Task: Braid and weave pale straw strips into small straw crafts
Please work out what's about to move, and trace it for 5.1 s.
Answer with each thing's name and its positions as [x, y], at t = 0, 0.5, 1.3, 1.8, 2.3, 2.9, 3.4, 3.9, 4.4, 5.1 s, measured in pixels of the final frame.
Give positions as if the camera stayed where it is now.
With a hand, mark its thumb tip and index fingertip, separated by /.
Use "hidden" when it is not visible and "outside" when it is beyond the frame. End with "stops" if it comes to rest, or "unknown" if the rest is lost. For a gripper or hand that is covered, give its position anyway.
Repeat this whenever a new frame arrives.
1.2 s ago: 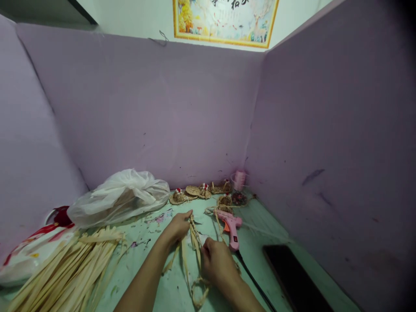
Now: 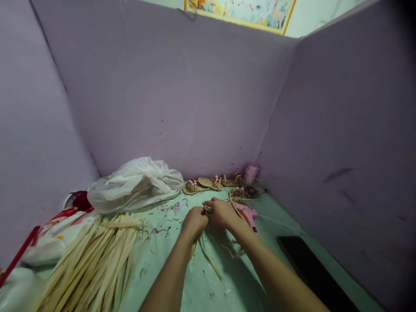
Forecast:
pale straw braid with loose ends: [205, 222] [208, 219] [206, 217] [206, 216] [205, 215] [216, 218] [210, 214] [210, 212] [208, 216] [207, 216]
right hand: [211, 213]/[204, 208] [209, 204]/[206, 207] [206, 216]/[203, 217] [209, 217]/[209, 219] [208, 217]/[208, 221] [210, 217]/[212, 219] [212, 219]/[211, 221] [215, 218]/[213, 219] [216, 206]/[216, 214] [211, 218]/[211, 220]

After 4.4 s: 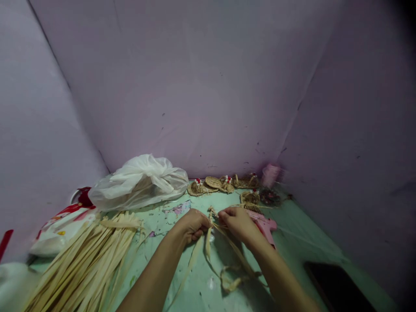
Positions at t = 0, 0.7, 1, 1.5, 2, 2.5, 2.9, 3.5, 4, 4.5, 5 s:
left hand: [211, 226]/[208, 226] [204, 228]/[208, 231] [213, 235]/[215, 237] [214, 226]/[218, 231] [213, 228]/[211, 230] [209, 227]/[208, 228] [207, 232]/[208, 234] [210, 224]/[209, 228] [211, 232]/[211, 234] [210, 230]/[208, 231] [209, 231]/[207, 230]
right hand: [222, 213]/[222, 223] [215, 227]/[215, 230] [215, 226]/[217, 227] [217, 229]/[214, 228] [216, 229]/[217, 231] [219, 213]/[215, 216] [213, 229]/[215, 232] [215, 230]/[215, 232] [216, 233]/[213, 234] [214, 237]/[213, 239] [212, 228]/[210, 231]

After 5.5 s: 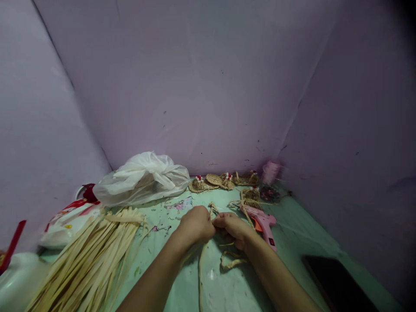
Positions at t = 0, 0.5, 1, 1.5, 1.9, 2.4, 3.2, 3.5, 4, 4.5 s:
pale straw braid with loose ends: [213, 218] [212, 221] [212, 224] [213, 222] [213, 223] [211, 225] [211, 225] [212, 225] [212, 227] [212, 221]
left hand: [210, 233]/[209, 232] [207, 215]/[211, 216] [213, 228]/[213, 231] [212, 225]/[209, 225] [212, 228]/[212, 229] [209, 231]/[211, 233] [209, 219]/[211, 224] [214, 228]/[216, 230] [213, 234]/[214, 234] [212, 229]/[210, 234]
right hand: [215, 226]/[217, 227] [214, 226]/[215, 227] [217, 231]/[214, 230] [217, 231]/[215, 234] [217, 217]/[216, 223] [213, 228]/[217, 231] [216, 231]/[218, 233] [216, 232]/[215, 233] [218, 236]/[215, 237] [216, 237]/[214, 237]

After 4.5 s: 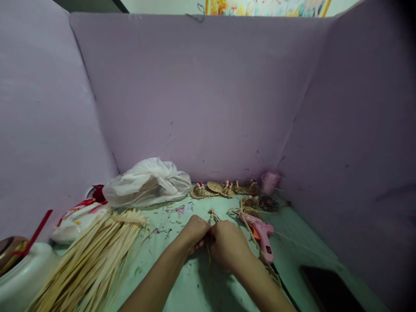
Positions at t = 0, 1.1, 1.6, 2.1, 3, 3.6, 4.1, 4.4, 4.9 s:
pale straw braid with loose ends: [211, 224] hidden hidden [204, 232] [211, 230] stops
wide pale straw strip: [129, 218] [129, 218] [126, 216] [156, 225] [223, 244] [221, 246] [226, 250] hidden hidden
right hand: [214, 240]/[212, 241] [144, 211]/[145, 215] [126, 213]/[130, 213] [175, 203]/[179, 210] [216, 235]/[214, 241] [216, 235]/[215, 242] [215, 236]/[215, 237] [212, 236]/[214, 237] [214, 239]/[214, 240]

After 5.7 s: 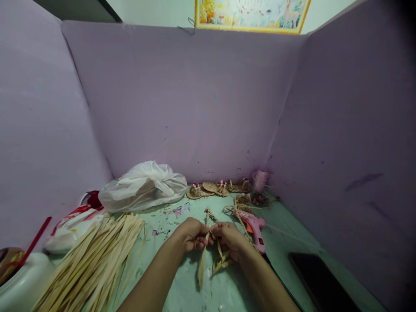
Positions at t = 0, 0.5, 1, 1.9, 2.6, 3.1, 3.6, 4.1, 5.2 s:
wide pale straw strip: hidden hidden hidden [205, 249] [205, 261] [212, 273] [220, 263] [210, 267] [204, 263]

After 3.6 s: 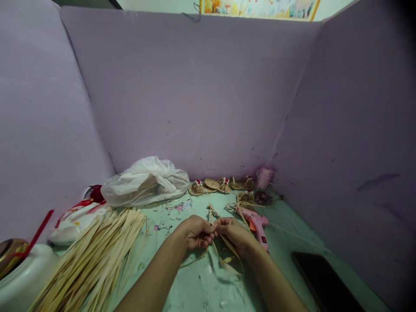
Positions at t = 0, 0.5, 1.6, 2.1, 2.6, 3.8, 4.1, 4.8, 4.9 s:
wide pale straw strip: [222, 260] [212, 263] [206, 259] [203, 265] [202, 265] [214, 262] [213, 264] [207, 263] [206, 263]
left hand: [214, 232]/[217, 235] [212, 234]/[213, 236] [213, 228]/[206, 231] [204, 253]/[205, 254] [203, 257]/[203, 257] [217, 230]/[215, 233] [213, 231]/[212, 235] stops
right hand: [214, 232]/[215, 232] [218, 232]/[215, 233] [219, 230]/[219, 234] [218, 232]/[219, 235] [219, 233]/[218, 235] [223, 232]/[221, 233] [219, 237]/[215, 240] [213, 229]/[217, 237] [214, 229]/[217, 236]

